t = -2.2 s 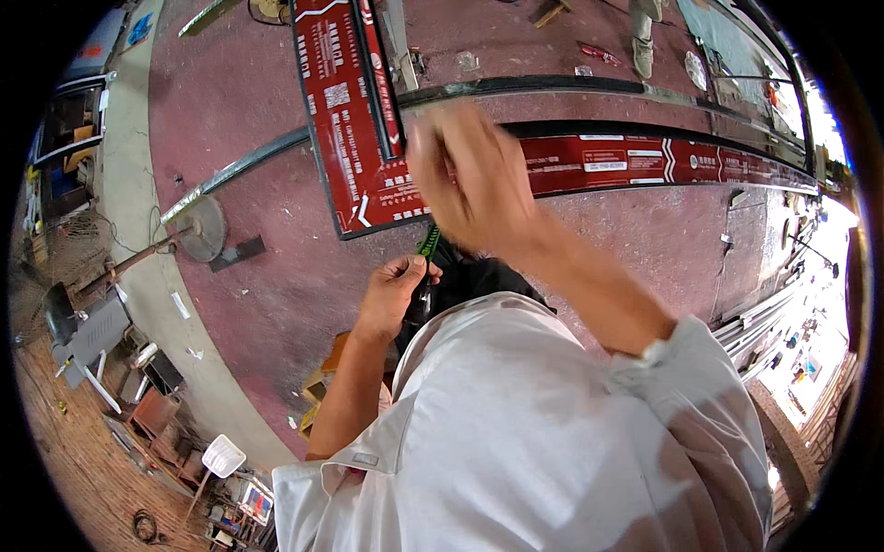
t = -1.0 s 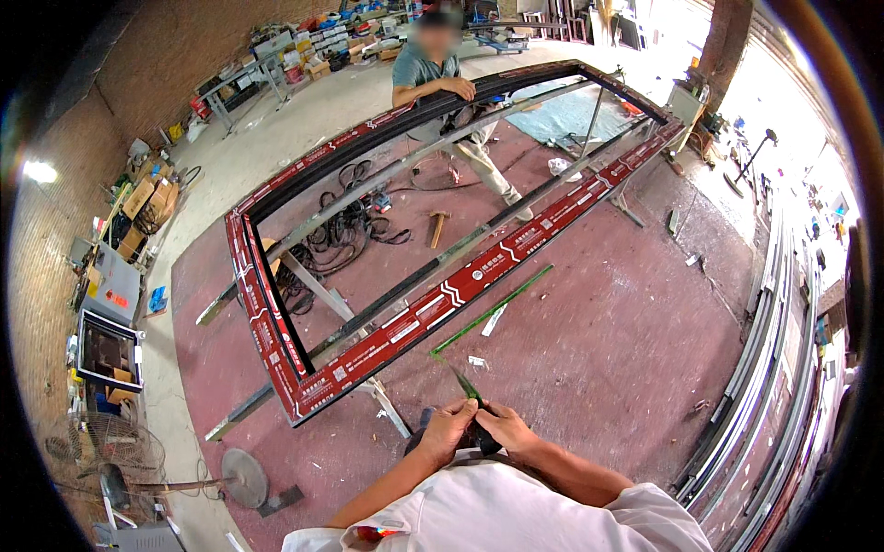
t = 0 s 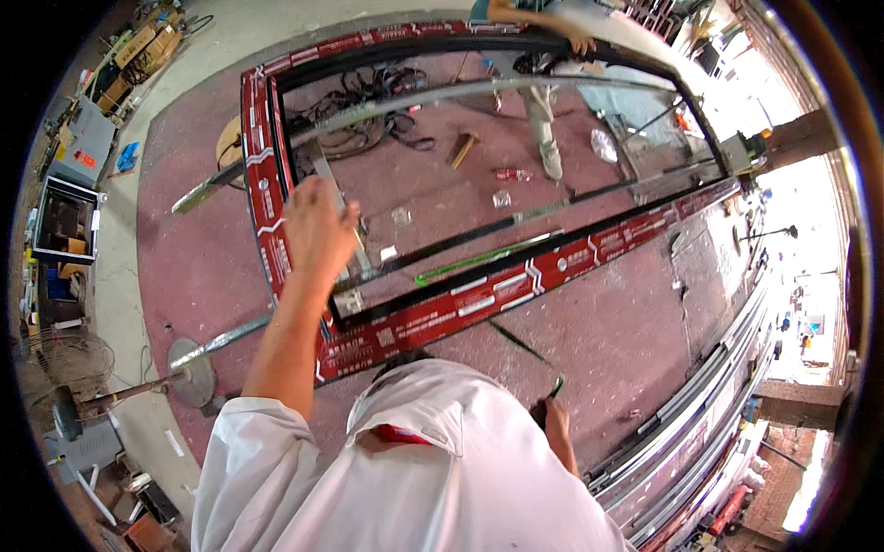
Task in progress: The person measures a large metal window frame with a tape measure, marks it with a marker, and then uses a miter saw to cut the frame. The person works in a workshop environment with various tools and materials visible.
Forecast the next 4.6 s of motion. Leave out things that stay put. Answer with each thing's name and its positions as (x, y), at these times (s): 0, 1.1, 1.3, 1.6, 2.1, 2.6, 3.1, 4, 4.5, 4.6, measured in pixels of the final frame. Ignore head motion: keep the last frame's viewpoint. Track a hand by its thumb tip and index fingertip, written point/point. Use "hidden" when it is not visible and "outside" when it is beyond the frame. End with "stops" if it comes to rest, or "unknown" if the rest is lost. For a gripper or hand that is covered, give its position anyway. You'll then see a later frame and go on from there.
black tape measure with green blade: (547, 411) (544, 437) (540, 440) (539, 439) (589, 463) (692, 450) (746, 422) (762, 445) (708, 457) (712, 441)
short red-wrapped metal strip: (285, 172) (281, 169) (279, 178) (277, 176) (336, 152) (543, 185) (683, 308) (743, 311) (754, 282) (757, 274)
left hand: (352, 209)/(332, 187) (306, 226)/(287, 184) (312, 230)/(290, 192) (306, 227)/(289, 200) (340, 199)/(335, 186) (532, 245)/(516, 231) (660, 341)/(660, 329) (734, 322)/(733, 320) (752, 296)/(750, 293) (755, 292)/(754, 288)
right hand: (546, 399)/(539, 405) (538, 430)/(535, 434) (538, 430)/(534, 433) (537, 431)/(532, 432) (596, 448)/(594, 452) (696, 448)/(695, 448) (742, 426)/(743, 424) (762, 444)/(760, 446) (714, 454)/(712, 453) (717, 437)/(714, 437)

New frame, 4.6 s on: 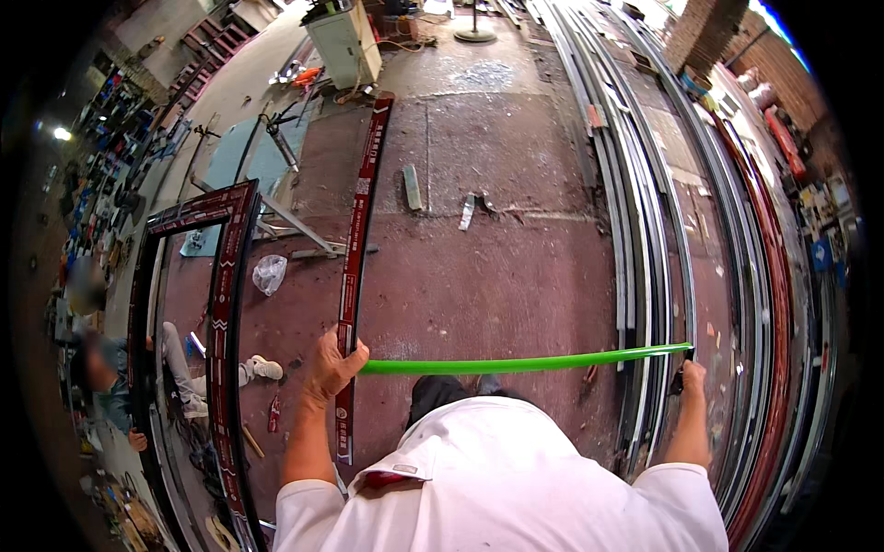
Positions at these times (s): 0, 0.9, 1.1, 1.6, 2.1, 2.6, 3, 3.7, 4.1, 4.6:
black tape measure with green blade: (681, 378) (456, 113) (428, 84) (385, 37) (347, 30) (294, 44) (255, 47) (232, 53) (226, 50) (224, 36)
short red-wrapped metal strip: (352, 283) (357, 86) (341, 75) (302, 39) (271, 51) (231, 73) (201, 78) (176, 79) (183, 66) (202, 45)
left hand: (368, 350)/(359, 351) (373, 100)/(368, 107) (360, 84)/(360, 93) (315, 39)/(319, 43) (277, 47)/(281, 51) (235, 70)/(240, 72) (205, 78)/(208, 77) (181, 77)/(181, 80) (188, 64)/(188, 67) (205, 43)/(205, 46)
right hand: (685, 362)/(680, 366) (452, 103)/(448, 109) (423, 77)/(419, 83) (376, 35)/(375, 41) (341, 29)/(342, 35) (288, 46)/(291, 48) (250, 48)/(254, 50) (229, 54)/(230, 56) (223, 50)/(223, 53) (223, 35)/(222, 38)

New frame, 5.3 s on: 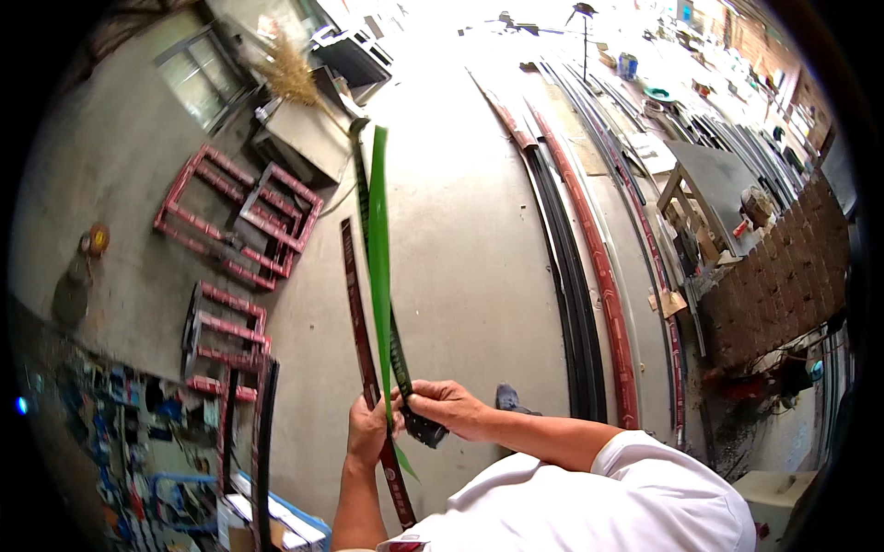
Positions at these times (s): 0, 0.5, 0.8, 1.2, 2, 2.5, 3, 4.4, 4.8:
black tape measure with green blade: (424, 426) (369, 204) (361, 142) (366, 92) (419, 29) (447, 22) (444, 16) (454, 2) (458, 4)
short red-wrapped metal strip: (367, 375) (356, 201) (358, 146) (360, 116) (366, 87) (379, 70) (386, 61) (409, 24) (414, 19)
left hand: (393, 390)/(398, 400) (361, 205)/(368, 211) (360, 148)/(367, 156) (364, 115)/(368, 122) (369, 92)/(367, 93) (379, 73)/(376, 75) (387, 63)/(384, 65) (408, 25)/(407, 26) (412, 20)/(411, 20)
right hand: (410, 397)/(394, 403) (361, 187)/(351, 195) (356, 131)/(349, 138) (364, 85)/(359, 89) (424, 23)/(422, 25) (451, 18)/(449, 19) (447, 11)/(445, 13) outside/(457, 0) (461, 2)/(460, 3)

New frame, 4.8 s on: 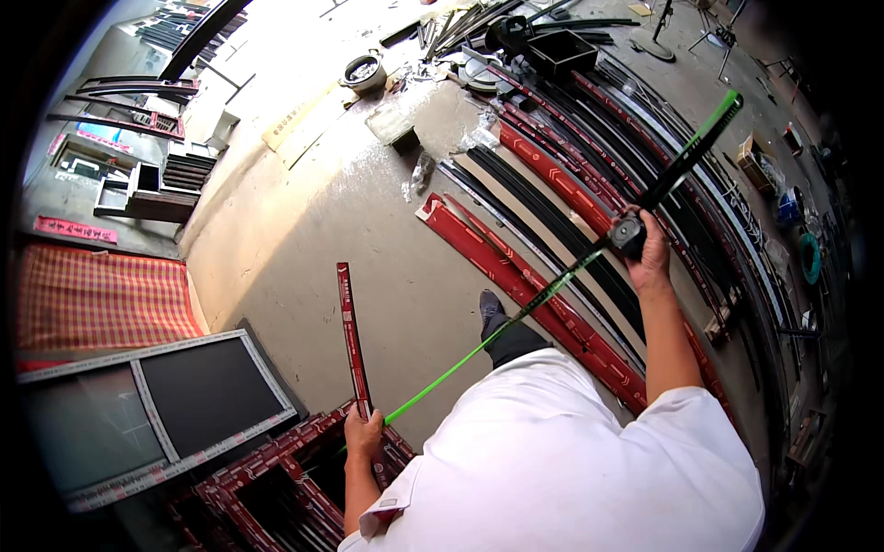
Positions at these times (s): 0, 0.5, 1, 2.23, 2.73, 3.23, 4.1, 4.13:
black tape measure with green blade: (627, 235) (520, 83) (496, 60) (494, 43) (454, 72) (458, 101) (501, 113) (501, 112)
short red-wrapped metal strip: (359, 379) (289, 237) (284, 90) outside (411, 22) (400, 34) (411, 55) (412, 59)
left hand: (376, 410)/(370, 413) (298, 260)/(294, 265) (280, 109)/(275, 113) (387, 7)/(382, 7) (401, 29)/(397, 28) (391, 40)/(387, 37) (397, 60)/(396, 58) (397, 62)/(397, 61)
right hand: (643, 208)/(632, 206) (531, 62)/(522, 64) (510, 47)/(505, 48) (506, 41)/(504, 42) (465, 73)/(462, 73) (467, 100)/(465, 101) (498, 111)/(501, 115) (498, 111)/(501, 115)

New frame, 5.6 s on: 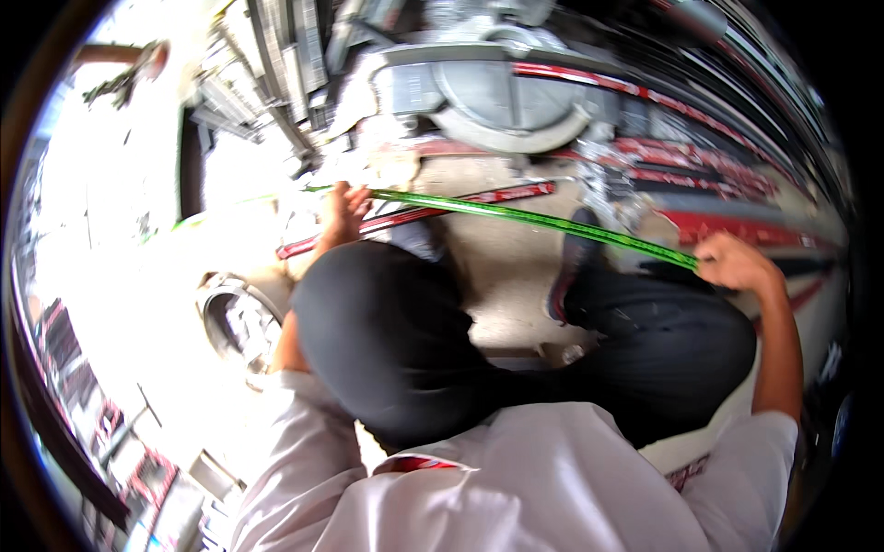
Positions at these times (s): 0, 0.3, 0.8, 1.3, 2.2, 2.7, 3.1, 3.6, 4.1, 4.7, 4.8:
black tape measure with green blade: (716, 265) (749, 240) (741, 245) (670, 220) (627, 198) (581, 222) (564, 207) (575, 188) stops
long red-wrapped metal strip: (677, 108) (677, 108) (677, 108) (677, 108) (677, 108) (677, 108) (677, 108) (677, 108) (669, 103) (681, 122) (684, 127)
left hand: (335, 184)/(342, 188) (295, 211)/(307, 229) (255, 206)/(266, 198) (219, 221)/(229, 212) (242, 211)/(253, 205) (298, 222)/(309, 230) (310, 219)/(316, 228) (326, 205)/(330, 218) (342, 183)/(348, 196) (414, 120)/(424, 139) (437, 113)/(453, 134)
right hand: (705, 268)/(712, 268) (741, 249)/(745, 251) (726, 246)/(727, 249) (655, 220)/(662, 220) (620, 216)/(605, 190) (572, 228)/(564, 213) (554, 224)/(549, 201) (620, 103)/(619, 110) (643, 81)/(641, 92) (665, 100)/(660, 103) (670, 105)/(664, 108)

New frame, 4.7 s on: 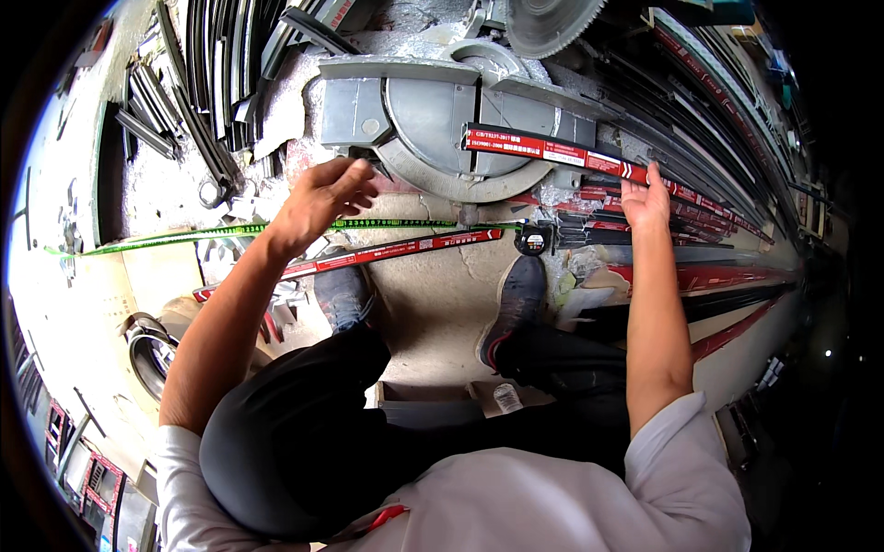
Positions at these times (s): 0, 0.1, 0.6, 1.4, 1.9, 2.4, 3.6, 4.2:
long red-wrapped metal strip: (663, 185) (665, 193) (652, 228) (657, 229) (656, 228) (640, 220) (620, 193) (368, 167)
left hand: (364, 161)/(373, 178) (393, 159)/(408, 178) (426, 188)/(455, 212) (429, 194)/(456, 217) (427, 194)/(456, 215) (431, 186)/(431, 210) (89, 223)/(99, 215) (307, 158)/(322, 173)
right hand: (653, 160)/(646, 160) (658, 170)/(650, 169) (663, 196)/(655, 195) (655, 194)/(649, 194) (655, 193)/(647, 191) (639, 186)/(633, 188) (609, 167)/(600, 166) (468, 146)/(450, 142)

